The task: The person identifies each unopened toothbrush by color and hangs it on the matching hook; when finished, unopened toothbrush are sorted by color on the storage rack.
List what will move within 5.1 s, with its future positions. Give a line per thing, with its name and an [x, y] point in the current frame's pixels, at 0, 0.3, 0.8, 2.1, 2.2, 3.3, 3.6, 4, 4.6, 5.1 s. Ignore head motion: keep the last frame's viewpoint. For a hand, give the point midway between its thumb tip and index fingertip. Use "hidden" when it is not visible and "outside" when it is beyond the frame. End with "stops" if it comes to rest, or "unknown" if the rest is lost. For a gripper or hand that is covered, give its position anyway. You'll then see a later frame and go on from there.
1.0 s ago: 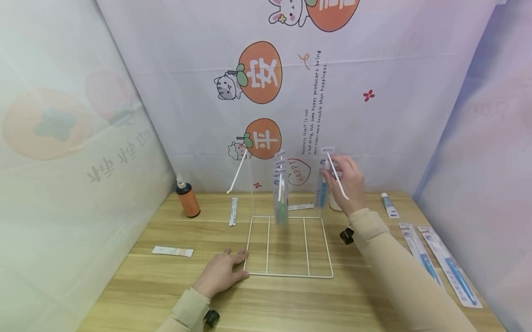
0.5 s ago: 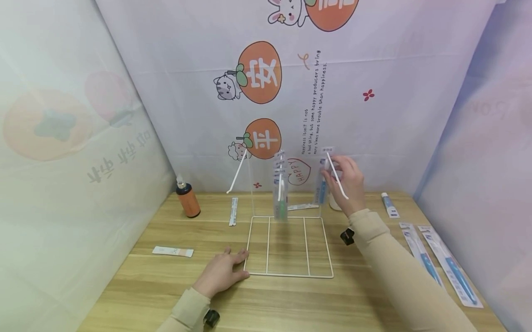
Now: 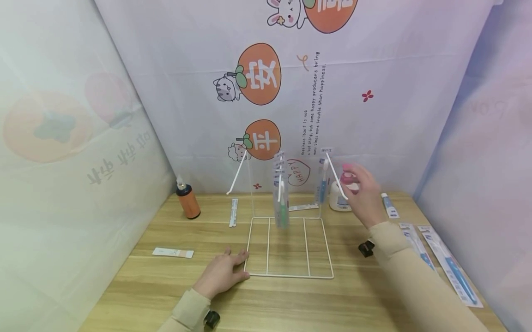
packaged blue toothbrush: [421, 255] [421, 255] [421, 255] [421, 261] [420, 262] [411, 256] [396, 245] [372, 237] [353, 246] [344, 235]
right hand: [347, 176] [368, 190] [411, 213] [415, 236] [414, 236] [406, 226] [398, 215] [380, 208] [364, 222] [352, 215]

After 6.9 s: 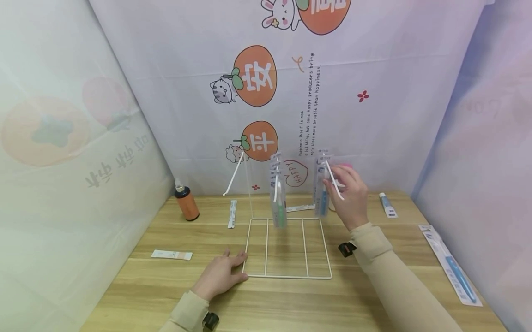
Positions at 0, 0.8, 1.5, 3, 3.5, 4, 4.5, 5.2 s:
packaged blue toothbrush: [451, 266] [451, 266] [451, 266] [446, 265] [446, 265] [442, 261] [439, 259] [413, 244]
right hand: [332, 173] [333, 175] [359, 181] [438, 235] [439, 235] [437, 232] [435, 230] [412, 213]

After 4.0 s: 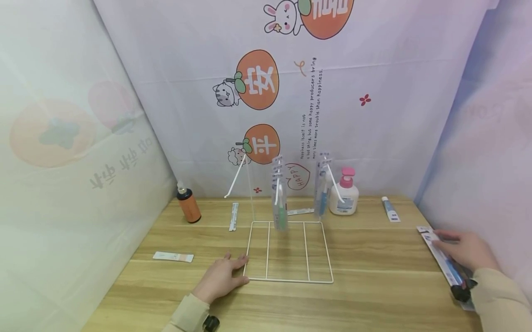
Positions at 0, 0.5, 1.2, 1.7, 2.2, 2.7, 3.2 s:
packaged blue toothbrush: [446, 267] [442, 265] [415, 248] [391, 241] [366, 247] [347, 238] [337, 220]
right hand: [441, 236] [438, 235] [414, 217] [396, 212] [371, 225] [352, 219] [342, 200]

